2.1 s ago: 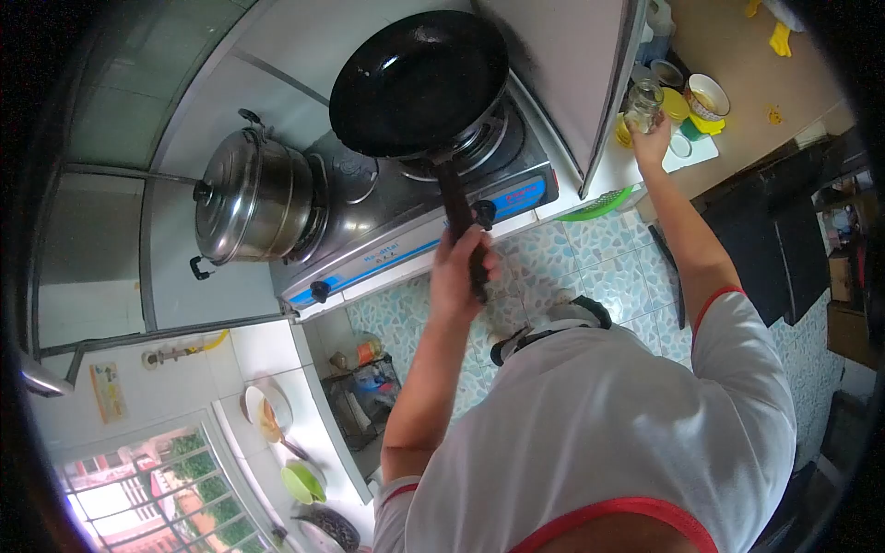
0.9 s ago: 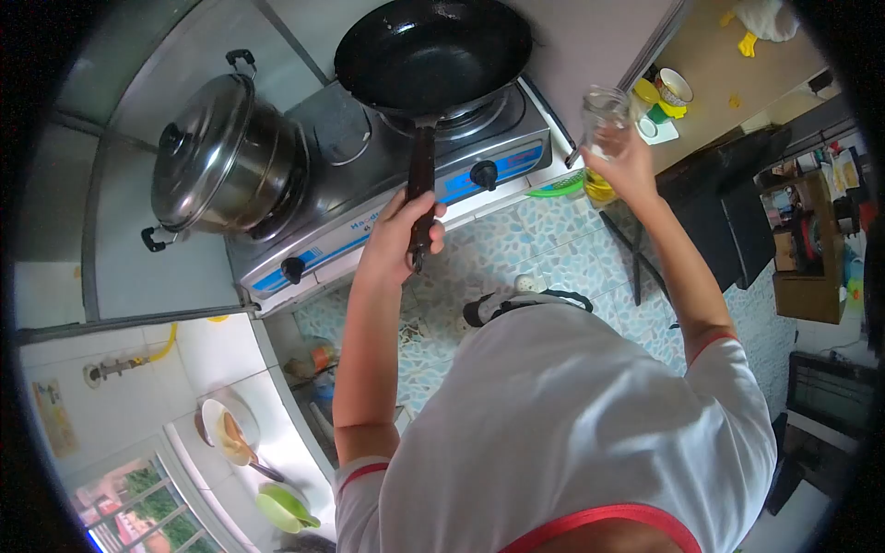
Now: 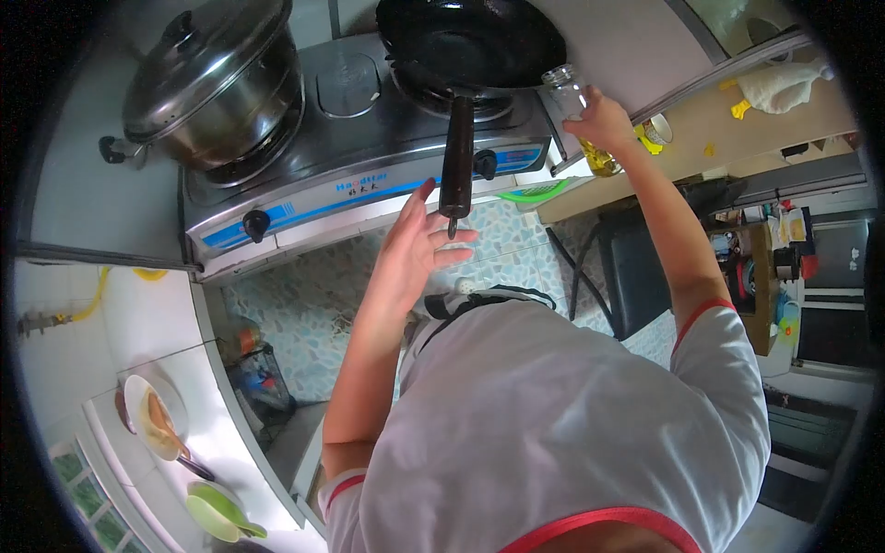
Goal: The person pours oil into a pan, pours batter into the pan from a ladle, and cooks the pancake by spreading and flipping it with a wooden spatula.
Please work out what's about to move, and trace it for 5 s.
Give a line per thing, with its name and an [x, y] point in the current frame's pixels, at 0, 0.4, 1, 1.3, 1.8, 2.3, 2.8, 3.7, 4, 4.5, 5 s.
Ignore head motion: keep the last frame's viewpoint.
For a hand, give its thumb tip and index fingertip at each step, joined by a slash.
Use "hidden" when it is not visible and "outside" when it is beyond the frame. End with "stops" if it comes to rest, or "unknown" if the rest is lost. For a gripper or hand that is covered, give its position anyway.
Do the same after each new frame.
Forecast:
black wok with long handle: [470, 44] [458, 49] [449, 48] [450, 48] [460, 38] [512, 32] [514, 37] [506, 35] [524, 34] [510, 38] [483, 21]
glass oil bottle: [581, 120] [588, 116] [594, 111] [596, 109] [590, 114] [577, 159] [625, 157] [604, 123] stops
left hand: [414, 201]/[439, 184] [437, 180]/[459, 162] [449, 184]/[464, 164] [452, 185]/[464, 163] [452, 182]/[465, 161] [453, 178]/[469, 167] [458, 172]/[455, 170] [501, 159]/[488, 160] [526, 141]/[515, 139] [522, 196]/[511, 195] [475, 186]/[462, 179]
right hand: [568, 122]/[586, 94] [572, 119]/[589, 91] [578, 115]/[592, 85] [582, 113]/[593, 81] [576, 117]/[592, 86] [570, 167]/[589, 147] [620, 149]/[638, 148] [610, 134]/[627, 139] [607, 181]/[598, 176] [509, 163]/[483, 168] [460, 155]/[433, 153]

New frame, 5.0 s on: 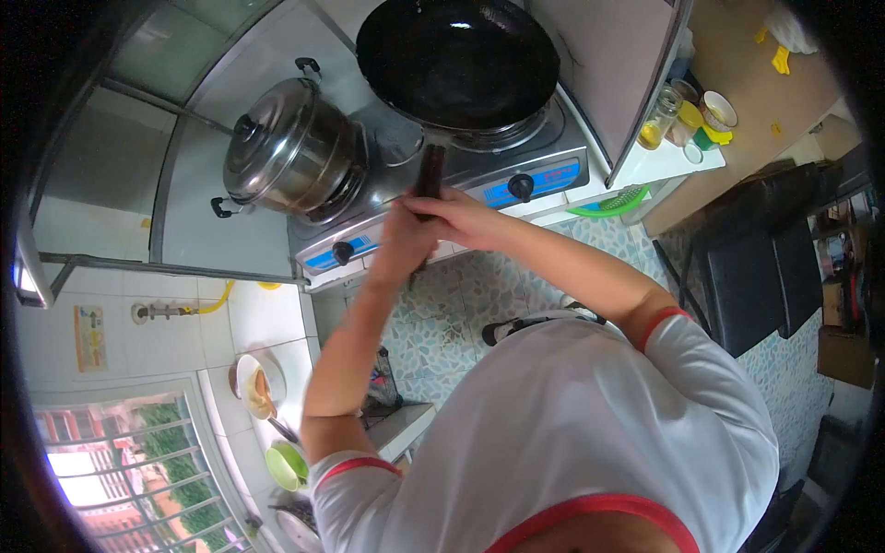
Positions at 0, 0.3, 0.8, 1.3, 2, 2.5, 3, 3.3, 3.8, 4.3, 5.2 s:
black wok with long handle: [458, 64] [441, 80] [460, 115] [495, 69] [471, 70] stops
pair of brown chopsticks: hidden hidden hidden hidden hidden hidden hidden [297, 473] [297, 473] [297, 473] [285, 503]
left hand: [446, 222]/[437, 218] [392, 234]/[392, 238] [359, 282]/[367, 276] [489, 279]/[485, 276] [507, 202]/[504, 207] [518, 192]/[518, 200] [474, 225]/[492, 235] [442, 292]/[429, 267] [388, 359]/[382, 345] [320, 494]/[317, 496] [269, 513]/[276, 509]
right hand: [416, 203]/[405, 203] [365, 203]/[350, 219] [356, 246]/[336, 274] [464, 254]/[447, 258] [471, 185]/[473, 195] [483, 176]/[479, 188] [522, 177]/[502, 190] [491, 265]/[480, 261] [406, 309]/[405, 304] [307, 444]/[318, 446] [293, 482]/[298, 479]

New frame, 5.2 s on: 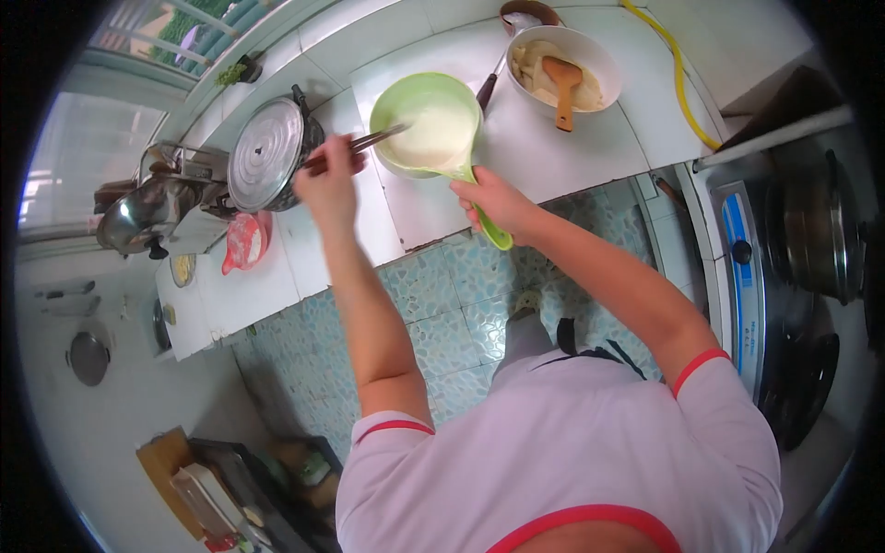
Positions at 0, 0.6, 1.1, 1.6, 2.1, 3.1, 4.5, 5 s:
green plastic ladle: [426, 126] [774, 277] [810, 466] [812, 458] [819, 441] [823, 424] [827, 437] [817, 449]
pair of brown chopsticks: [357, 145] [715, 191] [835, 409] [831, 416] [844, 415] [839, 372] [834, 391] [837, 400]
left hand: [335, 134]/[349, 141] [781, 207]/[766, 205] unknown
right hand: [452, 184]/[459, 191] [765, 402]/[752, 389] [778, 509]/[775, 502] [788, 491]/[786, 484] [799, 466]/[794, 462] [803, 439]/[800, 439] [815, 448]/[813, 447] [805, 459]/[803, 458]

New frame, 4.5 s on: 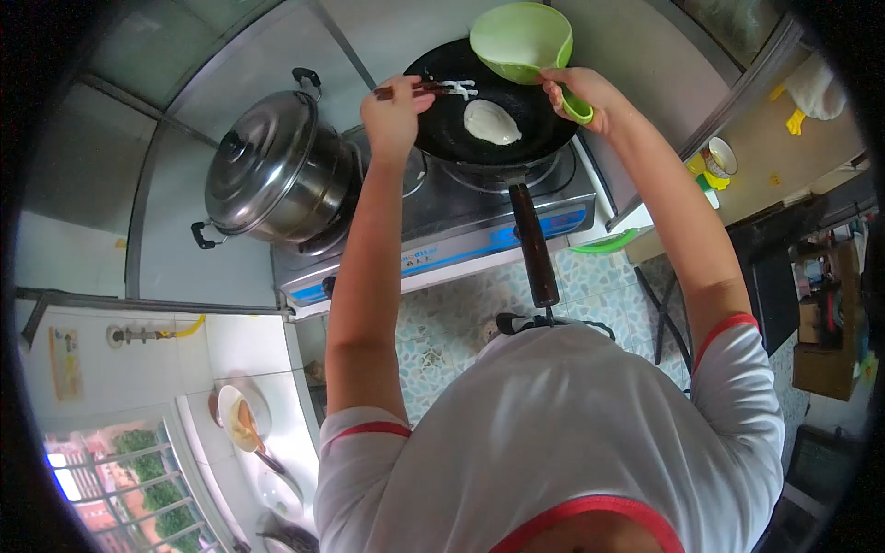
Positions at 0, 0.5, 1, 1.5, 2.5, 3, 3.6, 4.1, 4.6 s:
green plastic ladle: [521, 41] [550, 57] [549, 68] [511, 99] [259, 514] [274, 505] [272, 498] stops
pair of brown chopsticks: [426, 90] [430, 80] [455, 59] [535, 129] [269, 512] [283, 508] [284, 505] [284, 505] hidden
wooden spatula: [249, 423] [249, 423] [249, 423] [249, 423] [249, 423] [249, 423] [247, 423] [293, 349] [464, 118]
left hand: [400, 75]/[417, 80] [400, 76]/[416, 80] [432, 47]/[448, 50] [463, 158]/[452, 136] [312, 515]/[305, 513] [311, 497]/[309, 497] [252, 438]/[255, 433] [327, 397]/[327, 395] [447, 144]/[442, 127]
right hand: [541, 71]/[541, 78] [565, 91]/[565, 95] [563, 102]/[563, 107] [561, 133]/[543, 144] [271, 515]/[279, 521] [290, 511]/[295, 516] [320, 449]/[323, 443] [556, 320]/[547, 314] [624, 285]/[613, 280]

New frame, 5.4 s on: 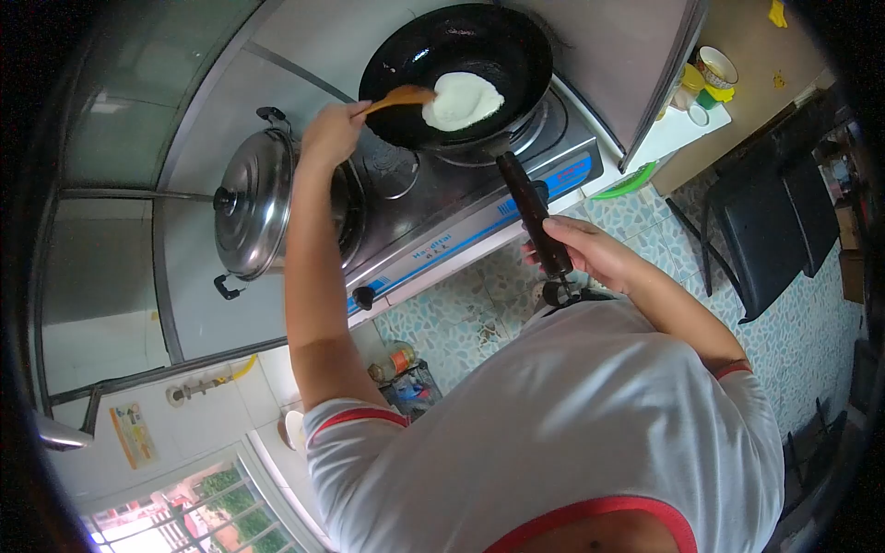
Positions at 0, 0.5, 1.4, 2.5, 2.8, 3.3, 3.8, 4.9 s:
wooden spatula: [393, 100] [409, 125] [448, 95] [437, 66] [457, 42] [445, 90] [473, 83] [407, 53]
left hand: [364, 116]/[369, 105] [380, 124]/[383, 117] [461, 43]/[452, 51] [454, 10]/[435, 29] outside/[450, 5] [471, 49]/[458, 49] [499, 36]/[482, 41] [373, 22]/[374, 29]

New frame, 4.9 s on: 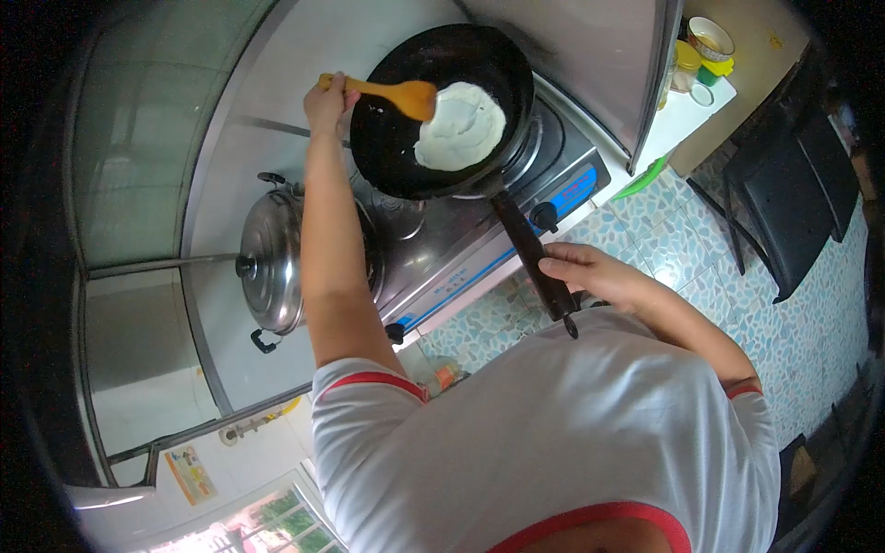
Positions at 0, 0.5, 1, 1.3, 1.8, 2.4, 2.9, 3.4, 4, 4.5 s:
wooden spatula: [387, 93] [383, 106] [387, 136] [409, 162] [443, 174] [446, 177] [441, 185] [443, 185] [446, 188] [440, 196]
left hand: [342, 73]/[345, 78] [334, 92]/[339, 92] [337, 123]/[344, 124] [392, 152]/[384, 160] [479, 205]/[437, 200] [551, 221]/[550, 231] [544, 221]/[551, 235] [541, 219]/[561, 226] [554, 225]/[556, 235] [552, 232]/[554, 242]
right hand: [544, 263]/[529, 262] [540, 266]/[526, 269] [562, 236]/[546, 239] [556, 202]/[542, 202] [469, 151]/[456, 169] [473, 155]/[464, 172] [458, 164]/[448, 182] [456, 169]/[448, 181] [460, 170]/[450, 186] [454, 178]/[448, 195]

